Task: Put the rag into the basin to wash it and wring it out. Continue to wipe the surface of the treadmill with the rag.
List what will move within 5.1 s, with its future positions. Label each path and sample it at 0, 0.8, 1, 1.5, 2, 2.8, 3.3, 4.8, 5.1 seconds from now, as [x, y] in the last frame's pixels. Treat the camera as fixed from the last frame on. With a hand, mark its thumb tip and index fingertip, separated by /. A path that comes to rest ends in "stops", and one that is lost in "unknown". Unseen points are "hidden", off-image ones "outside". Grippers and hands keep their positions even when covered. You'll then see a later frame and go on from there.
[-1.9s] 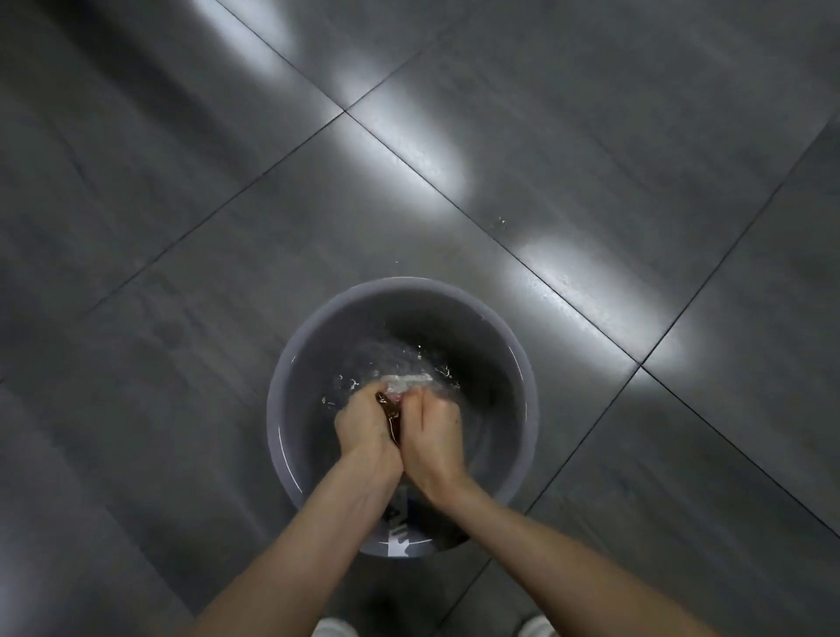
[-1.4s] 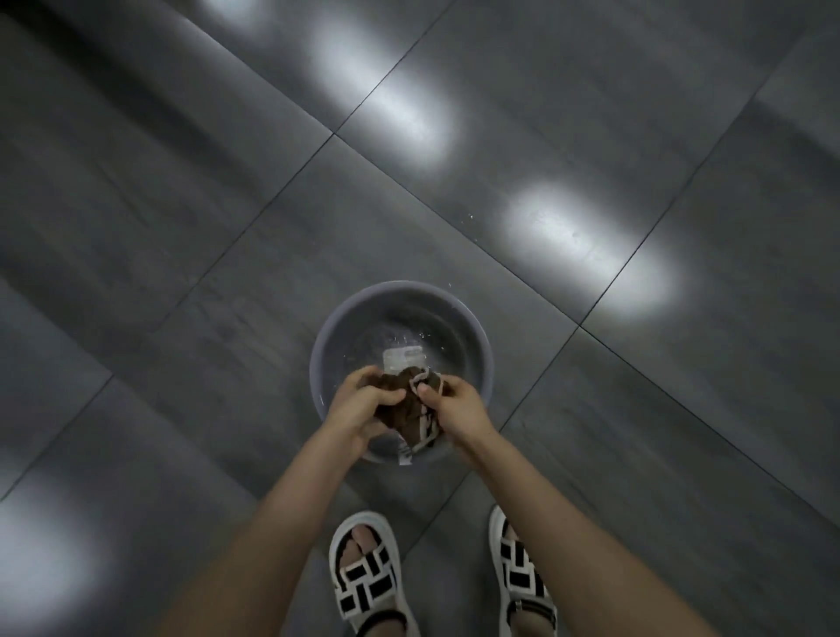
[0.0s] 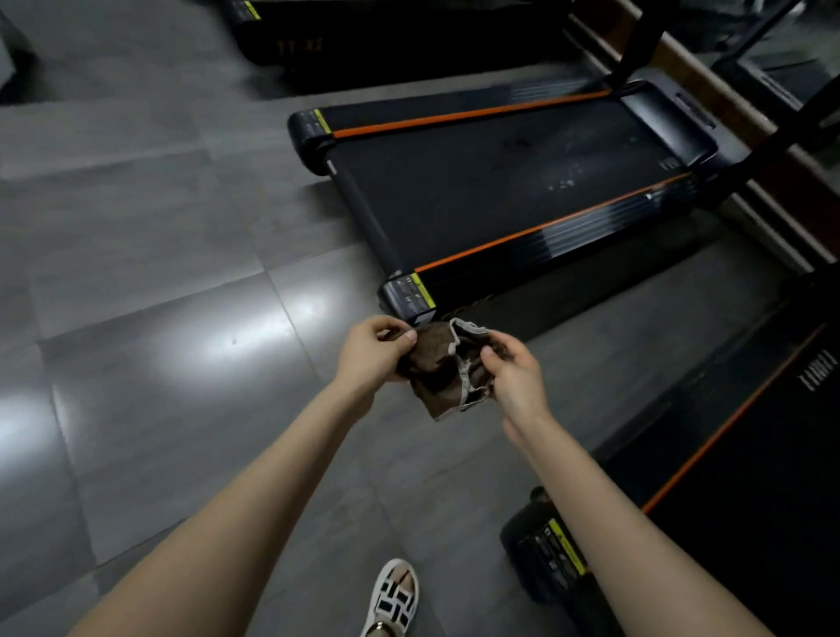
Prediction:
brown rag with white trim: [448, 366] [560, 236] [578, 218] [611, 194] [616, 181] [628, 172] [624, 174] [652, 152] [648, 165]
left hand: [412, 332]/[415, 332] [443, 200]/[450, 196] [473, 191]/[480, 188] [550, 192]/[544, 193] [575, 197]/[568, 192] [608, 174]/[598, 171] [606, 176]/[595, 172] [621, 159]/[615, 151] [625, 158]/[613, 153]
right hand: [480, 352]/[477, 333] [577, 223]/[573, 219] [593, 204]/[588, 200] [620, 179]/[614, 174] [634, 162]/[631, 158] [623, 174]/[617, 168] [621, 174]/[614, 171] [652, 149]/[647, 147] [648, 164]/[640, 160]

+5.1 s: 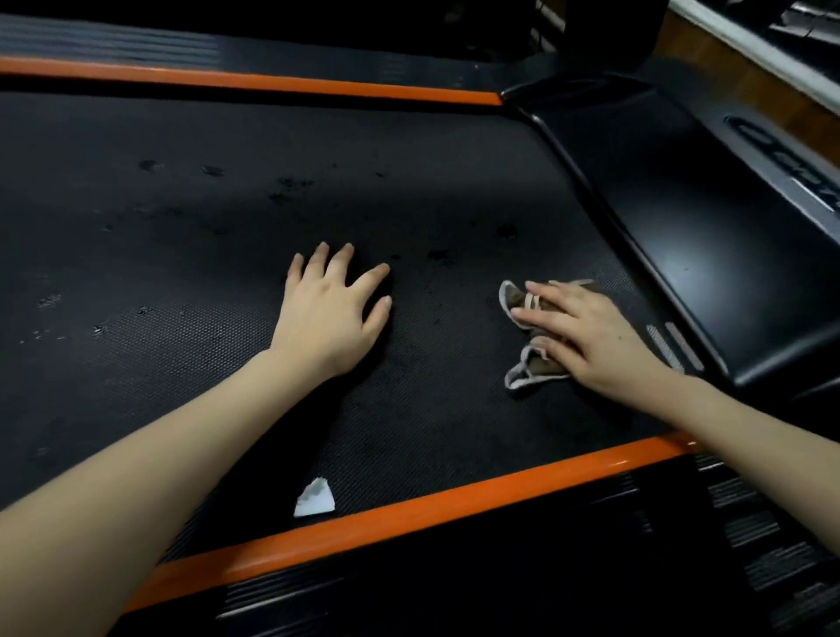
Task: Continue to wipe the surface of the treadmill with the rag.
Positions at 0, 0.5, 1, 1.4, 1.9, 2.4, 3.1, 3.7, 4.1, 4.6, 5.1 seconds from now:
brown rag with white trim: [538, 335] [521, 287] [471, 235] [518, 180] [467, 160] [462, 150] [488, 126] [500, 130] [502, 147] [513, 166] [553, 226]
left hand: [391, 294]/[382, 263] [419, 222]/[413, 192] [418, 215]/[411, 191] [421, 204]/[412, 182] [402, 181]/[390, 164] [401, 182]/[390, 165] [400, 179]/[391, 159] [402, 180]/[391, 160] [403, 180]/[394, 157] [398, 184]/[391, 158] [394, 187]/[386, 163]
right hand: [530, 333]/[516, 310] [514, 290]/[498, 276] [471, 236]/[456, 229] [510, 186]/[515, 165] [465, 161]/[461, 139] [465, 144]/[462, 135] [491, 119]/[488, 118] [500, 128]/[493, 128] [496, 141]/[493, 135] [512, 165]/[507, 159] [556, 224]/[550, 217]

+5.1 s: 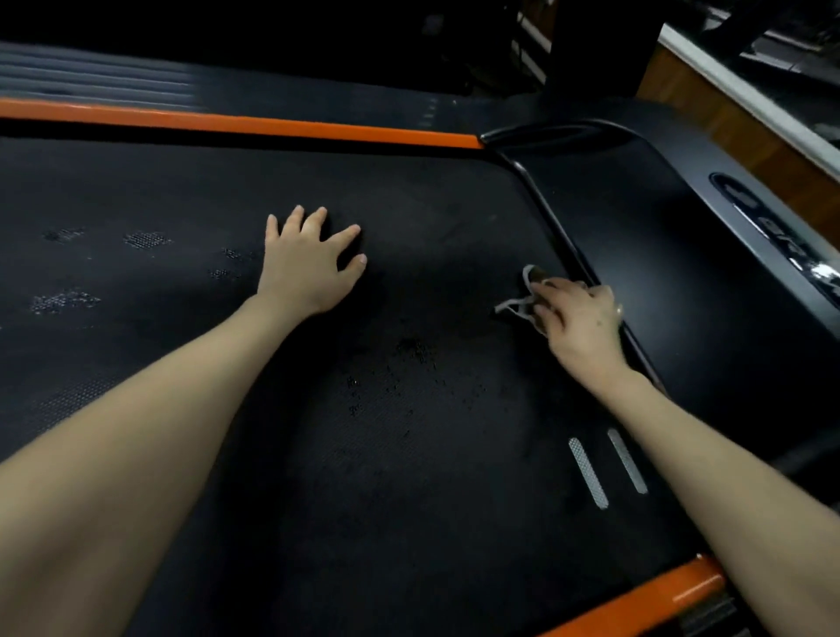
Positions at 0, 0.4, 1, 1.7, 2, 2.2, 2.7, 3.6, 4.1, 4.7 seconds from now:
brown rag with white trim: [535, 299] [530, 341] [541, 363] [546, 500] [554, 432] [496, 488] [432, 483] [419, 358] [458, 238] [385, 265]
left hand: [361, 255]/[353, 224] [351, 305]/[351, 269] [389, 384]/[374, 331] [385, 379]/[377, 325] [388, 378]/[379, 324] [386, 382]/[382, 329] [369, 404]/[376, 348] [346, 329]/[349, 303] [347, 295]/[351, 261] [345, 296]/[351, 260]
right hand: [539, 301]/[532, 286] [534, 350]/[518, 324] [545, 374]/[533, 346] [553, 521]/[523, 470] [545, 436]/[534, 403] [492, 507]/[472, 455] [419, 515]/[404, 461] [409, 362]/[408, 345] [441, 237]/[449, 227] [375, 275]/[377, 261]

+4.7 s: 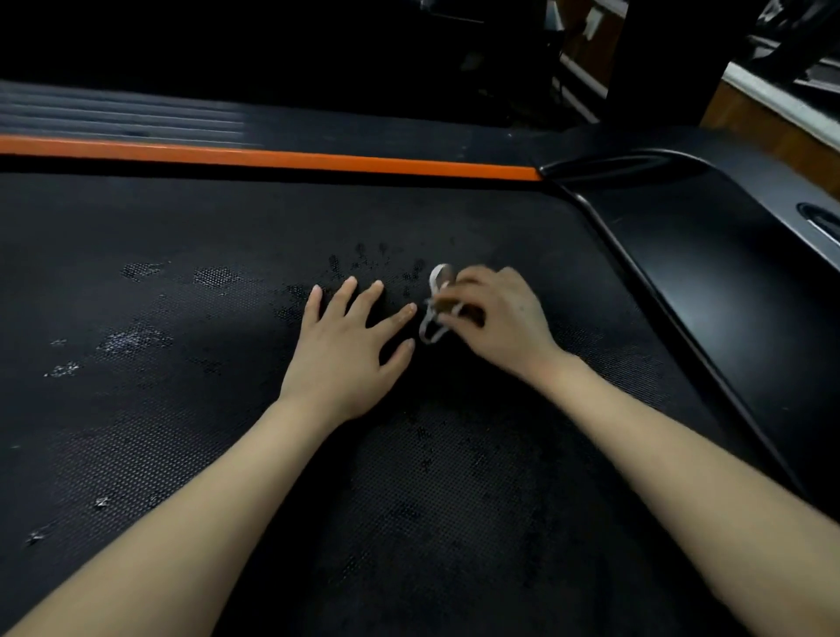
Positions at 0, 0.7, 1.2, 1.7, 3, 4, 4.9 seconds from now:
brown rag with white trim: [449, 302] [475, 243] [464, 228] [435, 233] [461, 217] [437, 216] [477, 305]
left hand: [414, 337]/[414, 296] [401, 303]/[368, 255] [398, 301]/[360, 253] [396, 306]/[360, 254] [372, 283]/[351, 238] [372, 282]/[345, 239] [342, 314]/[335, 280]
right hand: [440, 313]/[438, 297] [467, 241]/[471, 219] [449, 229]/[455, 224] [418, 246]/[428, 243] [433, 217]/[435, 207] [413, 232]/[402, 222] [473, 319]/[461, 302]

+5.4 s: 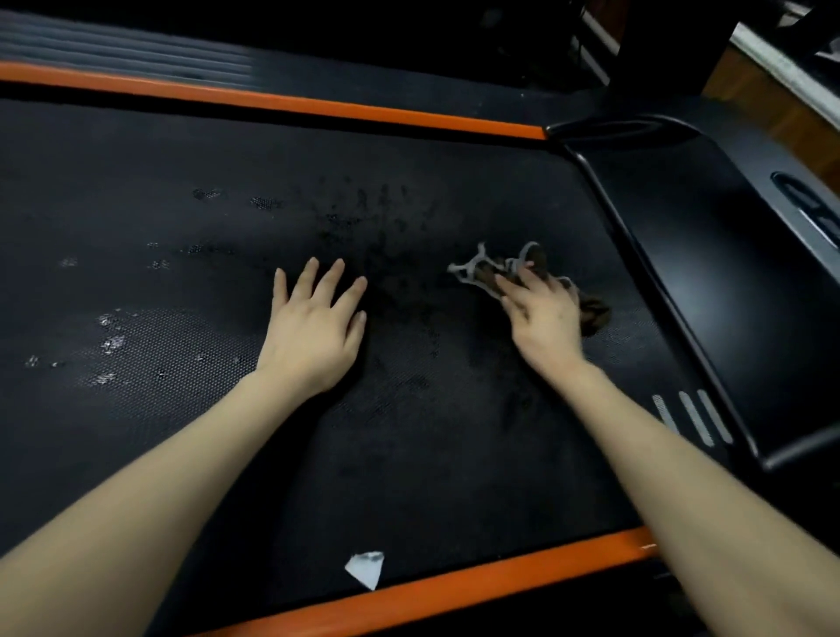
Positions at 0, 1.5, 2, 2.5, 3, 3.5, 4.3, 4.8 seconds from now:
brown rag with white trim: [528, 282] [519, 432] [503, 415] [454, 361] [442, 320] [422, 273] [386, 238] [374, 205]
small white paper scrap: [366, 569] [366, 569] [373, 578] [375, 571] [375, 529] [276, 326] hidden hidden
left hand: [364, 312]/[356, 281] [373, 393]/[374, 352] [380, 597]/[387, 561] [388, 529]/[399, 493] [383, 515]/[372, 501] [269, 314]/[296, 306] [282, 253]/[281, 228] [264, 237]/[273, 223]
right hand: [506, 298]/[497, 281] [526, 445]/[497, 409] [510, 420]/[482, 385] [465, 368]/[437, 338] [453, 327]/[423, 300] [408, 282]/[397, 259] [344, 268]/[351, 253] [341, 221]/[345, 216]

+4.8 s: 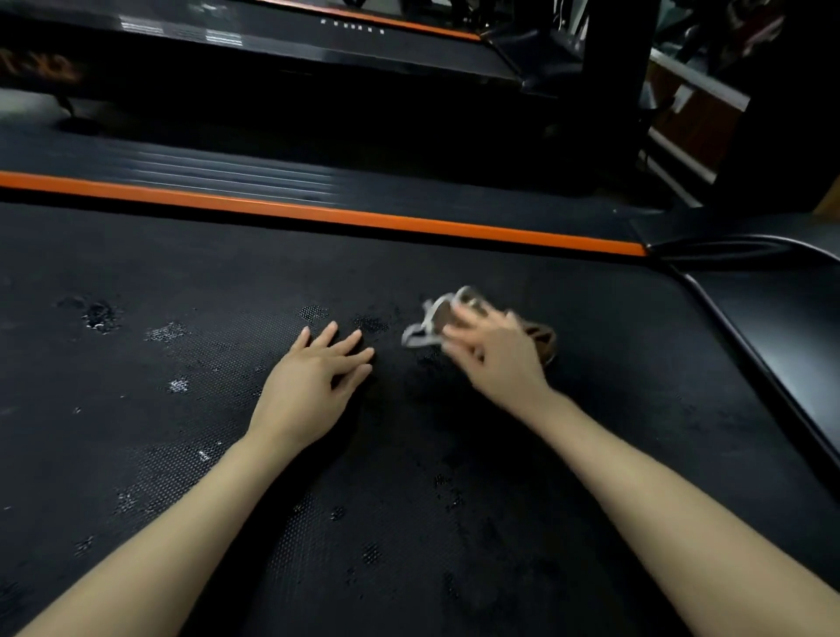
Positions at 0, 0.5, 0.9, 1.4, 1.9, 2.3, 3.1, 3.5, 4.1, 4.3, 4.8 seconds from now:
brown rag with white trim: [475, 326] [501, 284] [502, 267] [505, 282] [519, 457] [513, 374] [509, 526] [469, 566] [515, 404] [463, 476] [442, 362]
left hand: [366, 359]/[373, 342] [338, 327]/[337, 331] [320, 330]/[333, 276] [307, 335]/[323, 281] [336, 383]/[335, 347] [327, 438]/[318, 382] [324, 443]/[315, 380] [325, 441]/[316, 383] [286, 408]/[310, 385] [295, 399]/[312, 383] [237, 364]/[263, 345]
right hand: [442, 342]/[442, 333] [454, 290]/[464, 277] [472, 264]/[466, 241] [485, 299]/[464, 282] [468, 510]/[466, 421] [465, 374]/[455, 346] [501, 568]/[461, 522] outside/[397, 589] [486, 401]/[473, 371] [422, 497]/[405, 454] [403, 365]/[391, 335]

